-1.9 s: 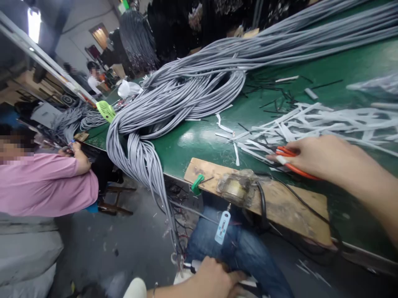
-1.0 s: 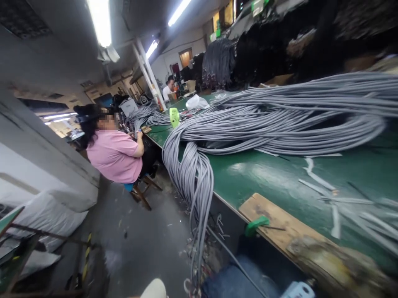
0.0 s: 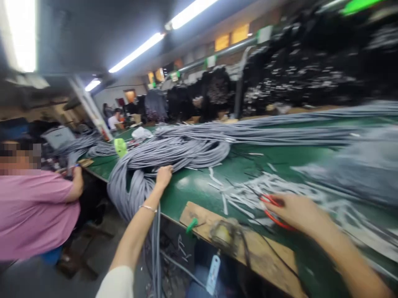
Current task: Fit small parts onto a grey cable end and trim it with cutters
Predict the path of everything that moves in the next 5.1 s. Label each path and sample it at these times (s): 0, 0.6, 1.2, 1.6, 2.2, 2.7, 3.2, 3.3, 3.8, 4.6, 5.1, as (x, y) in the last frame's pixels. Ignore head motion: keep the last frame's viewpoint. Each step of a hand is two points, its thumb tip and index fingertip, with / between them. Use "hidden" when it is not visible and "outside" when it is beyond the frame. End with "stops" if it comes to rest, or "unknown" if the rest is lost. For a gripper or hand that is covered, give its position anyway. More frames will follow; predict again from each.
red-handled scissors: (272, 210) (279, 204) (285, 197) stops
grey cable: (169, 169) (178, 183) (173, 177) (168, 172) (249, 182) (242, 180) (243, 180) (243, 180) (240, 183) (240, 183) (231, 183)
thin dark metal pick: hidden hidden hidden (253, 194) (301, 183) (275, 187) (267, 193) stops
left hand: (174, 167)/(173, 166) (180, 185)/(177, 185) unknown
right hand: (265, 201)/(268, 211) (264, 202)/(261, 204) (267, 206)/(259, 202) (232, 187)/(227, 187) (268, 170)/(266, 180) (259, 176)/(257, 181) (253, 181)/(250, 192) (254, 181)/(251, 192) (252, 183)/(249, 191) (254, 181)/(250, 191) (241, 190)/(236, 196)

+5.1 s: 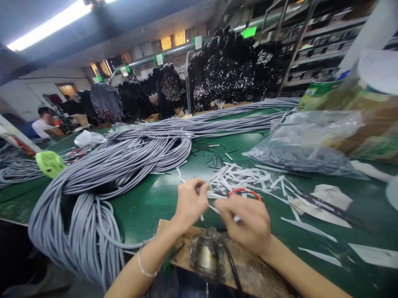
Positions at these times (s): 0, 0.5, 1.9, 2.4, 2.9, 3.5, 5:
grey cable: (202, 190) (211, 187) (214, 189) (208, 191) (210, 187) (211, 186) (209, 184)
left hand: (206, 183)/(210, 185) (214, 182)/(216, 191) (216, 189)/(215, 194) (210, 187)/(215, 189) (212, 187)/(215, 182) (211, 186)/(213, 183) (211, 185)/(213, 189)
right hand: (217, 203)/(212, 209) (222, 185)/(220, 195) (226, 187)/(222, 196) (221, 189)/(217, 193) (222, 183)/(217, 190) (225, 185)/(221, 193) (227, 185)/(223, 190)

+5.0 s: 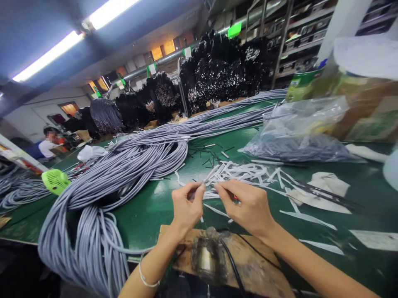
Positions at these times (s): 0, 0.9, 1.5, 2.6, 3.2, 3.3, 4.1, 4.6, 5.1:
grey cable: (201, 185) (203, 187) (202, 187) (205, 185) (197, 178) (202, 180) (200, 180) (204, 183) (207, 185)
thin dark metal pick: (232, 195) hidden hidden (229, 192) (233, 191) (230, 189) (226, 192) stops
left hand: (203, 186)/(206, 190) (209, 185)/(206, 191) (206, 186)/(206, 192) (211, 184)/(205, 188) (200, 179)/(199, 182) (204, 181)/(201, 186) (202, 180)/(202, 193) (206, 183)/(204, 196) (208, 184)/(206, 198)
right hand: (216, 185)/(215, 190) (214, 191)/(211, 197) (213, 190)/(211, 196) (214, 182)/(213, 191) (211, 190)/(213, 193) (207, 186)/(213, 183) (214, 181)/(212, 189) (211, 185)/(212, 196) (212, 184)/(215, 197)

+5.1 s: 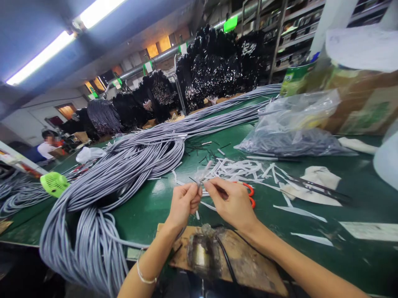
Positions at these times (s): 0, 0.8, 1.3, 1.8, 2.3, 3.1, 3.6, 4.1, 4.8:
grey cable: (200, 184) (200, 186) (195, 186) (193, 188) (194, 186) (188, 177) (200, 176) (198, 180) (193, 181)
thin dark metal pick: (218, 190) (219, 194) (217, 193) (219, 192) (221, 190) (229, 184) (222, 184) (220, 179) hidden
left hand: (200, 183)/(199, 196) (204, 184)/(200, 199) (197, 184)/(203, 187) (195, 185)/(200, 188) (194, 185)/(199, 187) (187, 175)/(191, 178) (200, 169)/(200, 181) (194, 173)/(194, 181) (197, 180)/(195, 181)
right hand: (205, 182)/(207, 195) (205, 186)/(205, 194) (202, 185)/(201, 194) (200, 194)/(198, 199) (204, 188)/(201, 196) (204, 189)/(213, 184) (203, 181)/(206, 185) (205, 174)/(210, 180) (214, 173)/(216, 179)

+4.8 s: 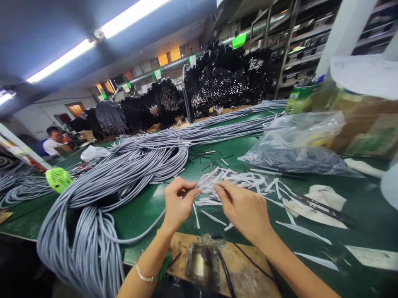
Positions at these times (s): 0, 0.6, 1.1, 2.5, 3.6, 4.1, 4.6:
grey cable: (197, 188) (200, 192) (201, 190) (196, 186) (203, 188) (204, 202) (200, 196)
thin dark metal pick: hidden hidden (257, 177) (285, 171) (239, 186) (238, 187) hidden
left hand: (200, 188)/(198, 188) (201, 192)/(206, 193) (205, 192)/(209, 189) (201, 188)/(188, 195) (208, 189)/(203, 190) (219, 206)/(214, 211) (203, 196)/(200, 203)
right hand: (218, 182)/(219, 189) (214, 191)/(216, 201) (241, 179)/(244, 178) (261, 164)/(267, 168) (220, 179)/(218, 178) (222, 178)/(229, 190) (228, 186)/(230, 184)

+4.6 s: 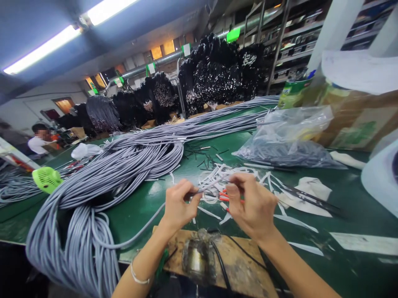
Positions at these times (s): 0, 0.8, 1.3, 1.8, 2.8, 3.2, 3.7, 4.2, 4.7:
grey cable: (197, 192) (196, 189) (198, 190) (205, 193) (199, 187) (196, 185) (193, 193) (196, 191) (192, 194)
thin dark metal pick: hidden hidden (224, 195) (230, 191) (224, 182) (217, 189) (209, 198) (213, 199) (208, 196)
left hand: (199, 192)/(196, 199) (197, 190)/(196, 199) (199, 191)/(197, 199) (201, 195)/(210, 194) (203, 187)/(200, 187) (195, 181)/(199, 189) (188, 176)/(189, 189) (201, 196)/(202, 182) (182, 168)/(182, 183)
right hand: (225, 181)/(226, 179) (212, 186)/(211, 191) (210, 186)/(209, 192) (213, 182)/(213, 191) (203, 187)/(205, 177) (225, 181)/(230, 183) (200, 193)/(196, 199) (199, 194)/(195, 201) (200, 195)/(199, 204)

